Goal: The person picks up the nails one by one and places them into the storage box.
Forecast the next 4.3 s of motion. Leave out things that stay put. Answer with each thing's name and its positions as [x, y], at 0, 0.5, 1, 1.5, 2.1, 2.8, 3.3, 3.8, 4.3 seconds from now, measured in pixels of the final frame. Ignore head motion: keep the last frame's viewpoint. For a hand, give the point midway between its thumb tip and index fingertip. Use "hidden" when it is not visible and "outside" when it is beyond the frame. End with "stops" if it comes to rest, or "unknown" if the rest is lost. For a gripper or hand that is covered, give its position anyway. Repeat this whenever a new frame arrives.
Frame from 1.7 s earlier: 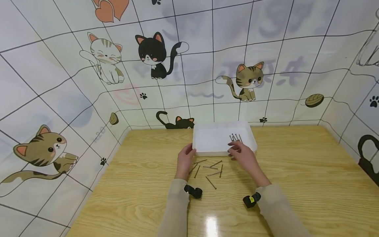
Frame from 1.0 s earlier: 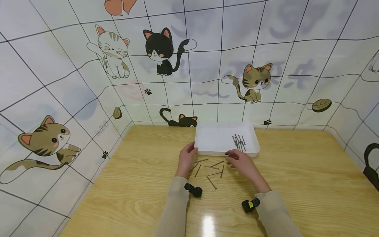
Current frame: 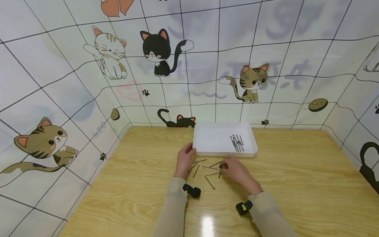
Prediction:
dark metal nail: [213, 174] [215, 172] [216, 172] [217, 170] [218, 161] [227, 152] [234, 136] [230, 132] [229, 138]
right hand: [222, 170] [224, 172] [224, 174] [224, 172] [221, 160] [229, 151] [235, 135] [231, 132] [231, 139]

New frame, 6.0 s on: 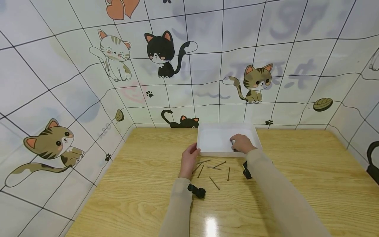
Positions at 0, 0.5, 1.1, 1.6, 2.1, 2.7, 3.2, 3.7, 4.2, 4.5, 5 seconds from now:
right hand: [235, 143] [234, 139] [233, 141] [234, 147] [234, 153] [233, 158] [231, 163] [228, 168] [229, 170] [231, 170] [234, 172]

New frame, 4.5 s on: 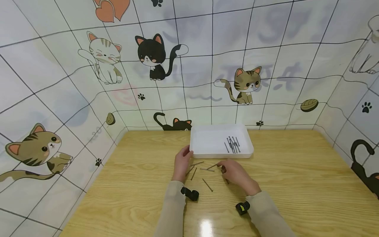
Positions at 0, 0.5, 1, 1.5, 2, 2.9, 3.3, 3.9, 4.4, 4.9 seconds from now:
dark metal nail: [225, 177] [225, 174] hidden hidden hidden hidden hidden [228, 168] [226, 154] [229, 142]
right hand: [224, 171] [226, 172] [228, 175] [229, 176] [230, 176] [232, 173] [232, 173] [228, 167] [226, 155] [231, 142]

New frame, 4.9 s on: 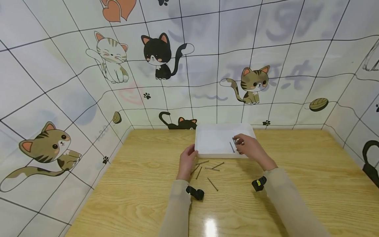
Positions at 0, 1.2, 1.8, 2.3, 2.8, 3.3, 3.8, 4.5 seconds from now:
right hand: [237, 142] [230, 139] [232, 140] [231, 140] [232, 139] [230, 137] [226, 142] [229, 149]

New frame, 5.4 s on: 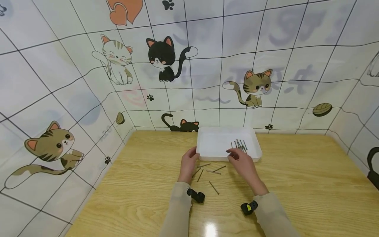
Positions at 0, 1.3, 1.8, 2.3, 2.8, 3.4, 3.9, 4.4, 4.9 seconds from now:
dark metal nail: [220, 169] [218, 170] [217, 176] [217, 177] [219, 173] [226, 154] [229, 153] [231, 142] [231, 145]
silver metal nail: [214, 172] [214, 172] [213, 176] [209, 182] [212, 177] [210, 164] stops
right hand: [230, 155] [224, 174] [226, 177] [226, 179] [227, 176] [229, 155] [233, 151] [234, 142] [232, 145]

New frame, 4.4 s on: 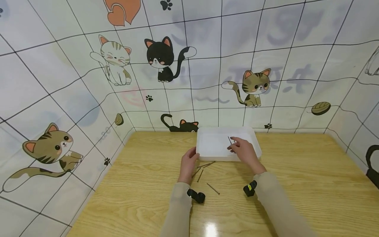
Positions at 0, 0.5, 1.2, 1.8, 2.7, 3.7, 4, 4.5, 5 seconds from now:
right hand: [234, 141] [231, 144] [233, 147] [233, 148] [232, 146] [231, 147] [229, 149] [227, 152] [222, 158]

